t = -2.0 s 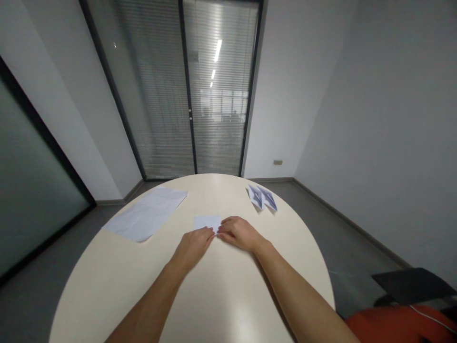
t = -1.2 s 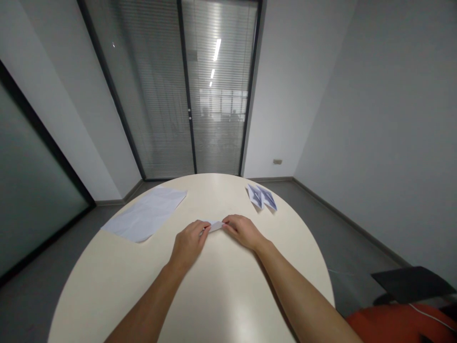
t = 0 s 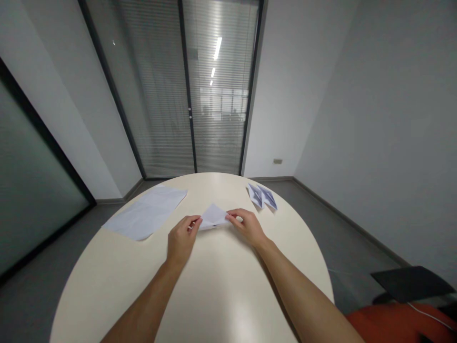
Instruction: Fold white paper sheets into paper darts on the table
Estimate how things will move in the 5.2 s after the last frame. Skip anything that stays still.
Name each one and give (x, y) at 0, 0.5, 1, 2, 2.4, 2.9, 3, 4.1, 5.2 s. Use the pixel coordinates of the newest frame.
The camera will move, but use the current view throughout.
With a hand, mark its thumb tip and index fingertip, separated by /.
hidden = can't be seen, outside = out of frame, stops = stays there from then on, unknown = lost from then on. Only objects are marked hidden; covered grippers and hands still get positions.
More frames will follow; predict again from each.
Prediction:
folded white paper: (214, 217) (215, 221) (215, 232) (217, 237) (216, 236) (216, 233) (216, 232) stops
left hand: (200, 221)/(201, 220) (198, 220)/(200, 219) (199, 225)/(199, 226) (214, 247)/(217, 236) (218, 255)/(219, 235) (217, 246)/(219, 233) (217, 244)/(218, 233) (210, 238)/(215, 236) (208, 232)/(211, 229)
right hand: (226, 217)/(225, 217) (228, 214)/(225, 215) (226, 220)/(224, 222) (225, 228)/(219, 229) (226, 229)/(220, 230) (229, 237)/(218, 235) (227, 241)/(218, 236) (222, 237)/(220, 238) (224, 225)/(220, 225)

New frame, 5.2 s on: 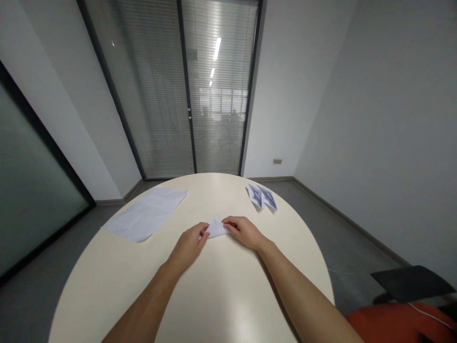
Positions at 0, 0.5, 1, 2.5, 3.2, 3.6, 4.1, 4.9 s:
left hand: (208, 233)/(211, 229) (206, 233)/(209, 223) (205, 234)/(211, 221) (212, 239)/(220, 236) stops
right hand: (224, 225)/(219, 225) (225, 225)/(219, 222) (226, 227)/(218, 221) (222, 236)/(214, 225) (228, 230)/(217, 227) (226, 232)/(219, 227) stops

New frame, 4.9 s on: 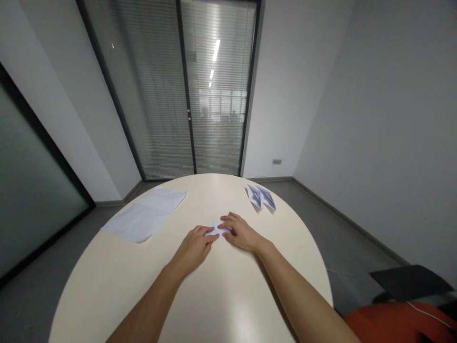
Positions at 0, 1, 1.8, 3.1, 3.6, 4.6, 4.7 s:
left hand: (210, 241)/(221, 236) (209, 240)/(219, 236) (213, 242)/(219, 238) (213, 243)/(219, 233) (210, 243)/(217, 233) (210, 236)/(213, 236) (209, 234)/(212, 235)
right hand: (224, 234)/(218, 228) (232, 233)/(221, 230) (224, 244)/(216, 232) (222, 243)/(216, 230) (228, 240)/(218, 231) (222, 233)/(219, 231) (222, 231)/(220, 227)

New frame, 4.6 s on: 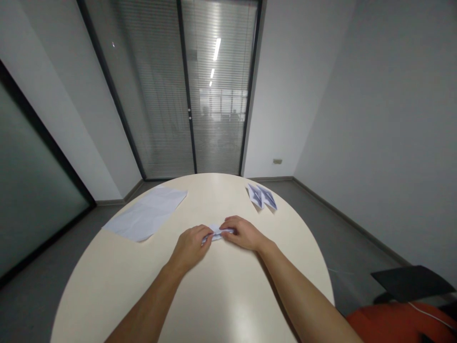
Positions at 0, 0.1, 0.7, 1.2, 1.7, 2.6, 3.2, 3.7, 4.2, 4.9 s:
left hand: (210, 236)/(213, 237) (209, 234)/(212, 235) (208, 231)/(209, 229) (210, 233)/(214, 227) (211, 234)/(219, 224) (204, 230)/(209, 230) (211, 237)/(212, 232) (212, 241)/(213, 231) (213, 240)/(213, 226) (214, 241)/(216, 234)
right hand: (223, 234)/(220, 231) (223, 232)/(220, 228) (224, 227)/(222, 223) (224, 225)/(224, 220) (226, 223)/(223, 216) (224, 231)/(217, 228) (218, 246)/(215, 235) (219, 248)/(216, 226) (219, 247)/(215, 222) (220, 237)/(215, 228)

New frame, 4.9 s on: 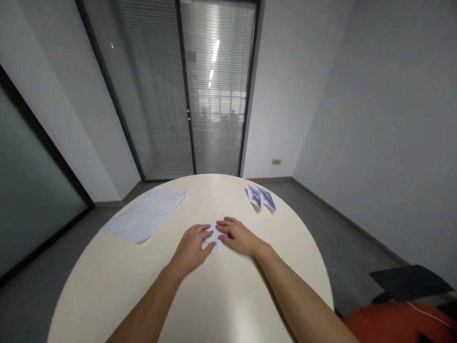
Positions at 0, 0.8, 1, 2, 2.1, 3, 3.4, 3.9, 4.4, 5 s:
left hand: (213, 242)/(215, 235) (215, 245)/(215, 235) (215, 245)/(215, 235) (214, 248)/(215, 236) (214, 249)/(215, 236) (213, 244)/(215, 236) (214, 245)/(216, 233) (211, 240)/(215, 235) (211, 241)/(214, 232) (209, 240)/(210, 221)
right hand: (219, 238)/(213, 229) (218, 242)/(214, 229) (218, 243)/(214, 229) (218, 248)/(213, 229) (219, 249)/(213, 229) (218, 246)/(215, 227) (218, 243)/(214, 223) (224, 231)/(217, 227) (218, 247)/(217, 225) (220, 238)/(213, 219)

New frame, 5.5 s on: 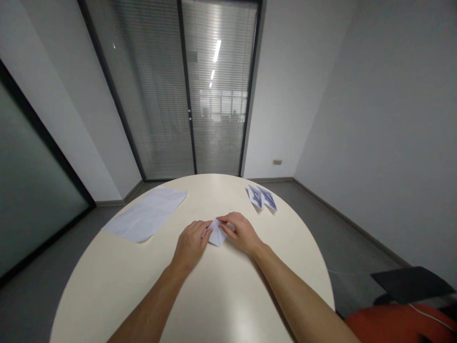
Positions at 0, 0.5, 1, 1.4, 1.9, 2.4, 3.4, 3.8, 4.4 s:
folded white paper: (216, 232) (215, 227) (216, 225) (217, 221) (218, 219) (216, 229) (212, 234) (215, 232) (215, 236)
left hand: (211, 229)/(214, 226) (209, 228)/(213, 228) (203, 224)/(205, 224) (197, 222)/(197, 220) (193, 222)/(192, 224) (203, 229)/(205, 217) (206, 235)/(211, 226) stops
right hand: (220, 225)/(215, 221) (221, 225)/(218, 226) (229, 218)/(226, 217) (237, 211)/(236, 210) (242, 208)/(242, 208) (234, 219)/(232, 219) (215, 245)/(209, 227) (224, 233)/(217, 223) (224, 237)/(219, 230)

